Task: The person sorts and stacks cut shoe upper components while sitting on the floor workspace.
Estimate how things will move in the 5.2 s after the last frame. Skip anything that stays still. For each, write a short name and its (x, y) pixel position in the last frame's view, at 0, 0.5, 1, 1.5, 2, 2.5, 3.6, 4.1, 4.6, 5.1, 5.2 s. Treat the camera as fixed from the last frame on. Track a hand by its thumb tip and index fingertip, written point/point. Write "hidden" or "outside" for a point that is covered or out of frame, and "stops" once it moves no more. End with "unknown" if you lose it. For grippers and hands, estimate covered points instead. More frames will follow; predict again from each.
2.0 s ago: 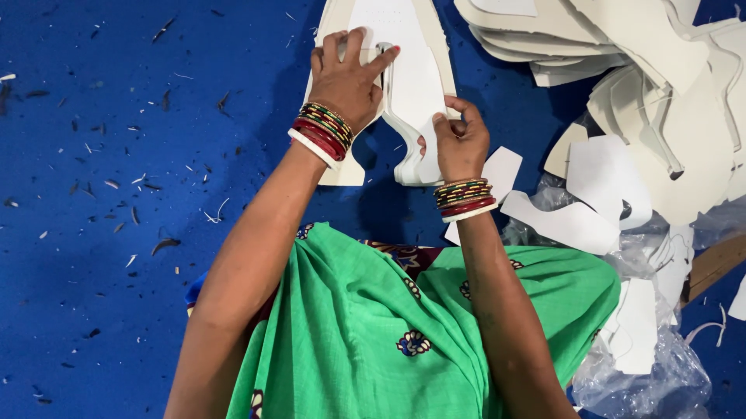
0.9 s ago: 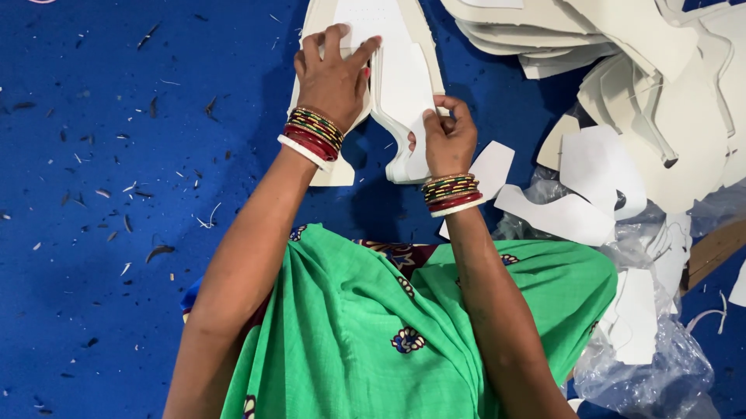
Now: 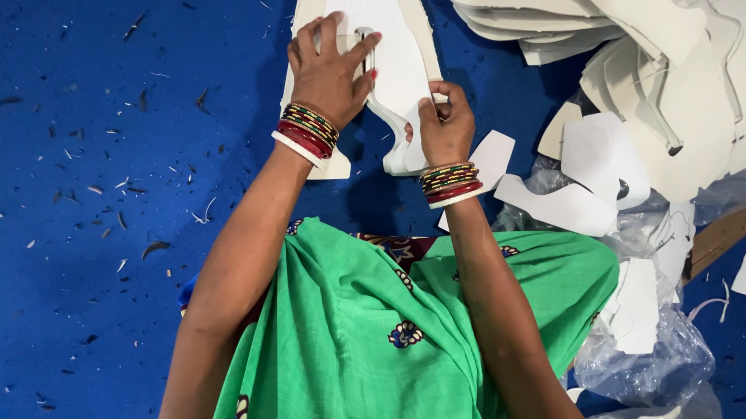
white curved side lining piece: (402, 84) (405, 83) (399, 82) (394, 81) (401, 83) (400, 84) (513, 108) stops
white curved side lining piece: (567, 207) (567, 207) (567, 207) (567, 207) (567, 207) (567, 207) (567, 207) (552, 205) (400, 112) (389, 89) (390, 91)
left hand: (371, 74)/(378, 36) (381, 88)/(380, 35) (380, 88)/(384, 37) (373, 83)/(372, 36) (375, 81)/(376, 36) (374, 79)/(377, 34) (347, 50)/(348, 19) (382, 94)/(385, 58) (389, 127)/(379, 58) (379, 95)/(385, 58) (381, 94)/(388, 57)
right hand: (423, 99)/(429, 87) (423, 101)/(428, 89) (422, 101)/(427, 90) (414, 121)/(435, 92) (422, 149)/(424, 131) (419, 146)/(422, 133) (472, 128)/(476, 101) (566, 215)/(558, 203) (503, 123)/(530, 60) (419, 97)/(447, 50) (419, 96)/(445, 50)

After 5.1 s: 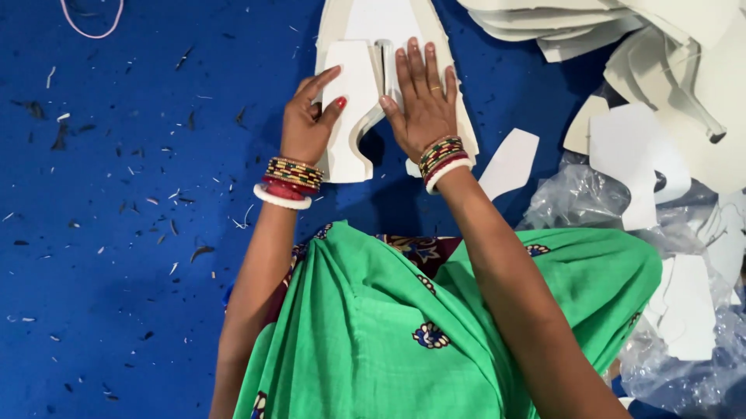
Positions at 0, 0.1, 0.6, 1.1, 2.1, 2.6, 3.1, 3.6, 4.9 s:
white curved side lining piece: (351, 99) (353, 101) (351, 100) (354, 98) (332, 98) (331, 99) (336, 97) (337, 97) (347, 125)
left hand: (345, 106)/(342, 71) (348, 105)/(346, 70) (344, 107)/(341, 69) (348, 109)/(344, 67) (333, 165)/(328, 138) (329, 161)/(326, 148) (328, 155)/(326, 143) (335, 155)/(327, 143) (389, 178)/(349, 115)
right hand: (385, 100)/(403, 49) (384, 99)/(401, 50) (399, 94)/(400, 47) (404, 86)/(398, 46) (349, 93)/(343, 47) (350, 90)/(343, 47) (354, 86)/(349, 44) (353, 86)/(349, 43) (354, 84)/(347, 69)

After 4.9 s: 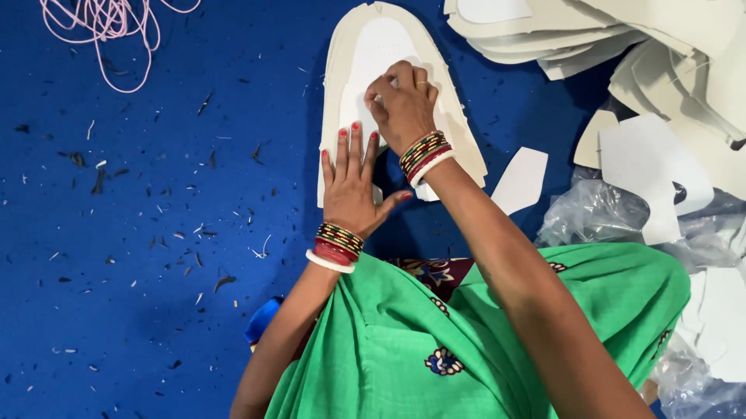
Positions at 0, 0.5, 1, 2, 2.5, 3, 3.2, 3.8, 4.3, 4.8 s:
white curved side lining piece: (521, 182) (521, 182) (521, 182) (521, 182) (521, 182) (521, 182) (521, 182) (539, 151) (531, 102) (397, 122)
cream U-shaped shoe upper with white toe patch: (659, 14) (659, 14) (660, 1) (431, 124) (410, 87) (381, 74) (388, 81) stops
left hand: (411, 192)/(371, 132) (386, 154)/(362, 110) (325, 126)/(319, 92) (370, 154)/(359, 70) (385, 138)/(332, 83) (375, 151)/(309, 82) (384, 152)/(299, 77) (383, 139)/(317, 77) (395, 126)/(377, 80) (378, 124)/(386, 64)
right hand: (376, 102)/(369, 89) (433, 107)/(431, 73) (610, 42)/(628, 20) (525, 148)/(547, 93) (462, 102)/(473, 83) (428, 138)/(466, 67) (507, 139)/(541, 129) (496, 172)/(539, 148) (541, 115)/(552, 90) (430, 116)/(441, 87)

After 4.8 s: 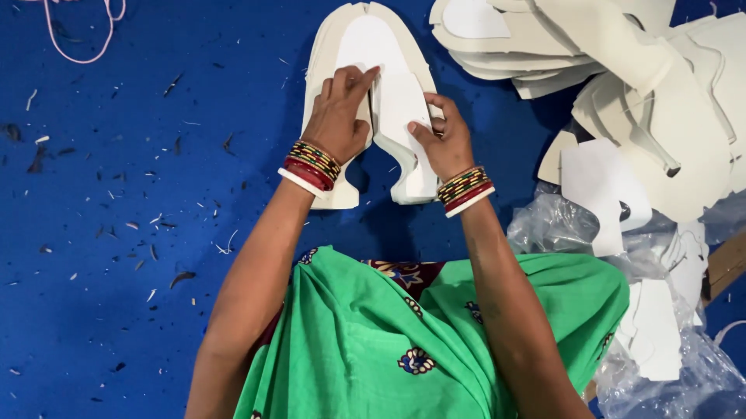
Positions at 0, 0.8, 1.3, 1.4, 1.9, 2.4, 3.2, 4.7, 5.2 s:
white curved side lining piece: (402, 120) (394, 120) (394, 121) (393, 122) (392, 121) (398, 114) (393, 111) (396, 112) (391, 107)
left hand: (358, 124)/(375, 65) (349, 118)/(376, 72) (354, 118)/(375, 74) (353, 119)/(374, 72) (358, 117)/(380, 75) (385, 129)/(384, 71) (381, 131)/(374, 67) (378, 130)/(371, 66) (383, 132)/(359, 51)
right hand: (410, 124)/(423, 98) (409, 123)/(421, 89) (409, 123)/(421, 91) (409, 124)/(420, 91) (410, 124)/(421, 88) (414, 115)/(426, 81) (428, 182)/(439, 136) (417, 171)/(419, 156) (419, 168)/(409, 129)

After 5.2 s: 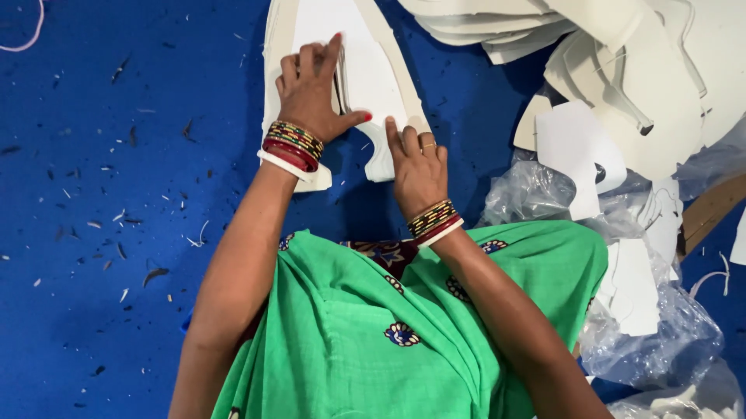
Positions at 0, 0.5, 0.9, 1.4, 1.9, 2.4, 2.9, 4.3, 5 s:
white curved side lining piece: (373, 93) (369, 102) (368, 96) (366, 96) (363, 94) (386, 117) stops
white curved side lining piece: (569, 149) (569, 149) (569, 149) (569, 149) (569, 149) (569, 149) (569, 149) (326, 135) (334, 127)
left hand: (365, 120)/(337, 33) (365, 127)/(336, 42) (366, 127)/(333, 37) (363, 129)/(337, 43) (363, 126)/(343, 42) (339, 111)/(347, 67) (359, 134)/(340, 54) (319, 146)/(291, 93) (324, 139)/(322, 96)
right hand: (404, 156)/(393, 116) (376, 91)/(389, 71) (389, 85)/(396, 67) (381, 75)/(393, 84) (381, 74)/(391, 82) (335, 112)/(353, 61) (402, 101)/(414, 74) (379, 111)/(390, 66) (368, 116)/(376, 70)

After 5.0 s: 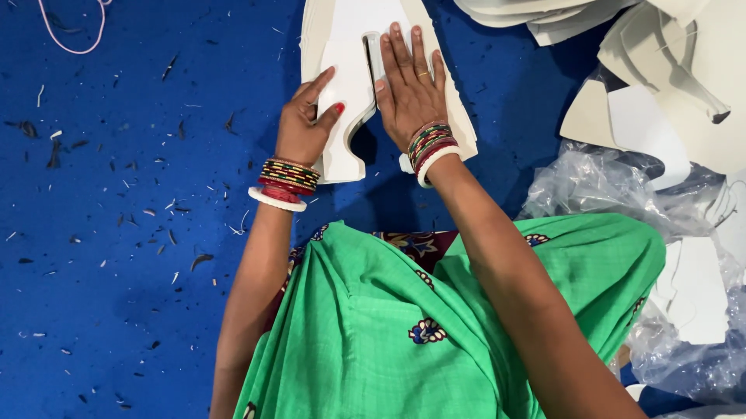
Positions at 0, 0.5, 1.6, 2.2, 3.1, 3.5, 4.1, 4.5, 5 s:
white curved side lining piece: (347, 95) (344, 94) (349, 94) (347, 96) (365, 91) stops
cream U-shaped shoe upper with white toe patch: outside outside outside outside outside outside outside outside (460, 74)
left hand: (342, 111)/(336, 68) (342, 114)/(333, 70) (347, 161)/(335, 112) (334, 165)/(331, 133) (344, 115)/(324, 72) (346, 76)/(338, 42) (239, 86)/(274, 54) (368, 107)/(375, 81) (398, 134)/(389, 67)
right hand: (383, 83)/(388, 34) (382, 84)/(373, 37) (369, 84)/(360, 43) (367, 83)/(357, 44) (361, 82)/(354, 41) (373, 73)/(369, 43) (655, 14)/(656, 3) (611, 9)/(608, 20) (517, 102)/(553, 54)

